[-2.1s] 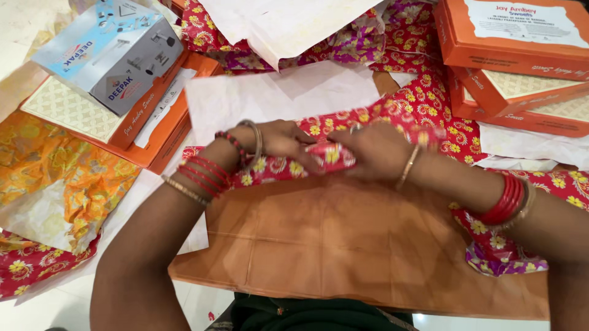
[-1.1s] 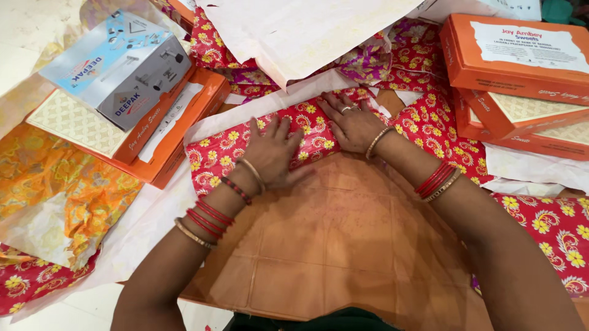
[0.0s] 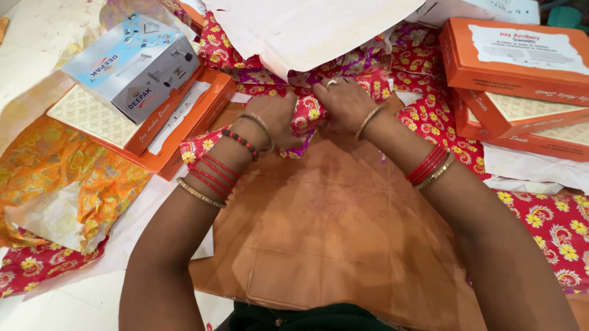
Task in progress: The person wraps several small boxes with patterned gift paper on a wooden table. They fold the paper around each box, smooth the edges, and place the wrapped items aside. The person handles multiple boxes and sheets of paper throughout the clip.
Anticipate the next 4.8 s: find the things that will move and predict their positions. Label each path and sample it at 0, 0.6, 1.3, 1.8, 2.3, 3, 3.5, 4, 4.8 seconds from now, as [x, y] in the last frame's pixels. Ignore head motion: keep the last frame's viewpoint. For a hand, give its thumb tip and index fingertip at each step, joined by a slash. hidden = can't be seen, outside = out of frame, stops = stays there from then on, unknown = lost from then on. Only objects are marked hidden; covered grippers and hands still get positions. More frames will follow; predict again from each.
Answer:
folded red floral gift paper: [299, 115] [291, 110] [311, 124] [316, 122] [329, 125] [333, 140] [327, 141] [316, 135] [306, 137]
left hand: [297, 137]/[283, 110] [283, 129]/[281, 106] [320, 172]/[302, 140] [341, 150]/[328, 106] [353, 158]/[332, 116] [379, 163]/[361, 110] [379, 139]/[369, 111] [373, 137]/[368, 105] [355, 121]/[357, 110]
right hand: [325, 126]/[318, 90] [354, 85]/[341, 112] [414, 61]/[369, 51] [430, 63]/[383, 52] [425, 79]/[384, 67] [421, 96]/[387, 97] [418, 97]/[389, 105] [406, 99]/[387, 105] [370, 91]/[373, 100]

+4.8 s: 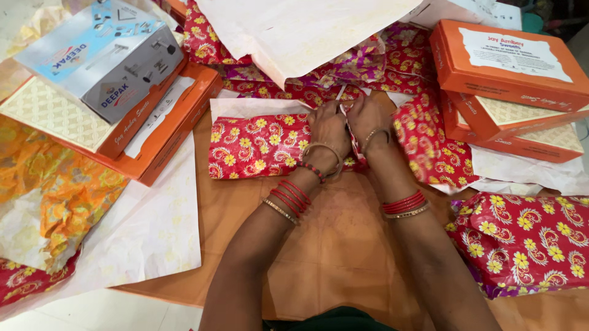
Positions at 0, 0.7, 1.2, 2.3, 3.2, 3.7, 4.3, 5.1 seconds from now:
folded red floral gift paper: [293, 143] [283, 148] [291, 145] [292, 144] [290, 147] [283, 142] [285, 127] [290, 134]
left hand: [342, 126]/[343, 115] [248, 126]/[235, 105] [265, 115]/[262, 102] [275, 119]/[269, 117] [265, 131]/[250, 142] [266, 162]/[268, 172] [272, 140]/[261, 134] [261, 129]/[251, 115]
right hand: [357, 96]/[359, 105] [334, 120]/[332, 98] [329, 121]/[322, 95] [306, 126]/[302, 115] [310, 132]/[290, 120] [305, 126]/[291, 117] [322, 111]/[313, 103] [313, 131]/[302, 110]

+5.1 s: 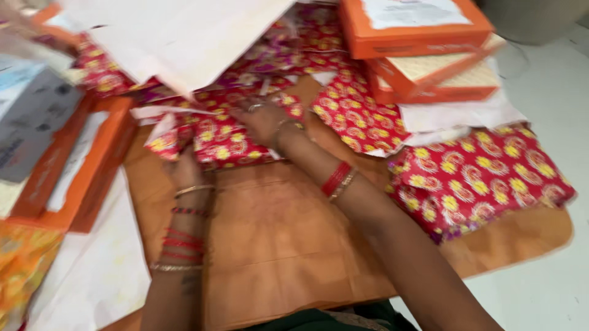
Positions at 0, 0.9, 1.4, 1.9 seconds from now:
folded red floral gift paper: [225, 136] [253, 132] [233, 134] [245, 179]
left hand: [193, 139]/[179, 127] [193, 128]/[185, 135] [141, 129]/[158, 167] [120, 141]/[117, 149]
right hand: [248, 127]/[230, 110] [327, 157]/[331, 147] [325, 150]/[309, 136] [318, 147]/[311, 116]

